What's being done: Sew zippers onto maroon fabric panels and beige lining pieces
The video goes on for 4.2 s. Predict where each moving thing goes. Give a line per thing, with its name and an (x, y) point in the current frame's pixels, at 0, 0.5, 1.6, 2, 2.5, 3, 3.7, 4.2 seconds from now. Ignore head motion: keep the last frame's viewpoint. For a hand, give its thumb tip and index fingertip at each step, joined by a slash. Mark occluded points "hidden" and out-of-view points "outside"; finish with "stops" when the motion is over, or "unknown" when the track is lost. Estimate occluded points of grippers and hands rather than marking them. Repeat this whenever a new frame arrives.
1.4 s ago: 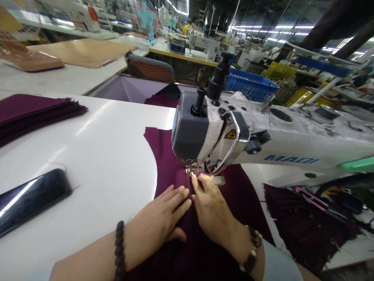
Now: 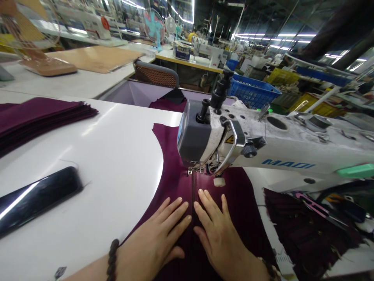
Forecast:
maroon fabric panel with zipper: (195, 199) (194, 198) (194, 191) (193, 185) (193, 178) (192, 176) (200, 190) (198, 207)
left hand: (182, 252)/(193, 219) (181, 246)/(194, 216) (186, 220)/(193, 198) (187, 212)/(192, 191) (186, 195)/(191, 181) (186, 192)/(191, 179) (178, 177)/(184, 174) (192, 202)/(187, 176)
right hand: (203, 224)/(192, 205) (203, 221)/(193, 202) (202, 197)/(194, 186) (200, 191)/(193, 180) (198, 179)/(192, 179) (200, 179)/(194, 180) (204, 203)/(206, 186) (197, 188)/(194, 172)

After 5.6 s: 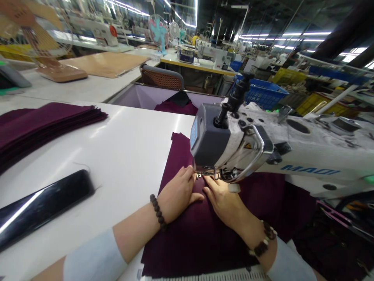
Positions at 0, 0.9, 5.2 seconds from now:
maroon fabric panel with zipper: (206, 208) (187, 144) hidden
left hand: (205, 200)/(197, 175) (180, 161)/(180, 144) outside/(196, 280)

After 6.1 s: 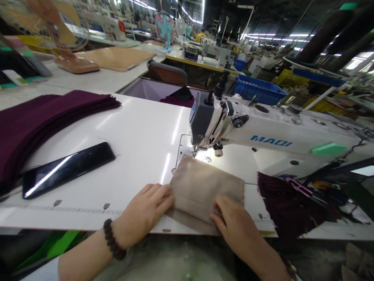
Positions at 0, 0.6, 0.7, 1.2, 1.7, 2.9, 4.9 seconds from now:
beige lining piece: (206, 193) (224, 205) (223, 204) (217, 193) (214, 191) stops
left hand: (169, 203)/(171, 203) (191, 183)/(200, 180) (191, 185)/(199, 180) (193, 167)/(191, 162) (201, 222)/(207, 208) (191, 246)/(205, 244) (182, 213)/(197, 207)
right hand: (217, 215)/(211, 211) (202, 203)/(194, 183) (203, 203)/(194, 184) (199, 177)/(194, 163) (200, 173)/(195, 159) (195, 178)/(193, 162) (202, 267)/(189, 246)

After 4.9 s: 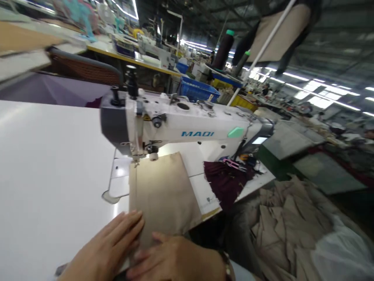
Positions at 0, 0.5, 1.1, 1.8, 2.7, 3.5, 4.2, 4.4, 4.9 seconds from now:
beige lining piece: (162, 197) (162, 198) (161, 201) (161, 200) (166, 209) (168, 209) (170, 203) (170, 202) (168, 197)
maroon zipper: hidden hidden (181, 181) (139, 210) (143, 225) (143, 226) (145, 222) (145, 220) (146, 208)
right hand: outside (235, 175)/(226, 172) (187, 187)/(180, 188) (144, 204)/(132, 216) (147, 193)/(138, 180) (149, 202)/(139, 188) (150, 201)/(139, 185) (149, 200)/(139, 183) (146, 187)/(137, 173)

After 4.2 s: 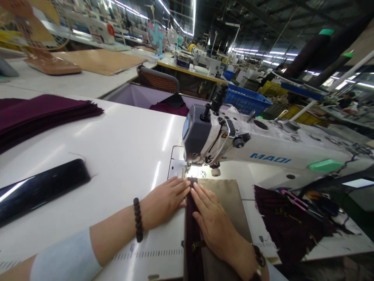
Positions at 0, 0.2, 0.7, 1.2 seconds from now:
beige lining piece: (220, 224) (219, 223) (216, 214) (216, 220)
maroon zipper: (193, 233) (193, 231) (194, 218) (195, 220)
left hand: (189, 203)/(193, 190) (188, 202)/(192, 189) (187, 193)/(191, 179) (190, 253)/(198, 244)
right hand: (198, 212)/(190, 191) (198, 210)/(190, 189) (196, 195)/(189, 177) (194, 194)/(190, 177)

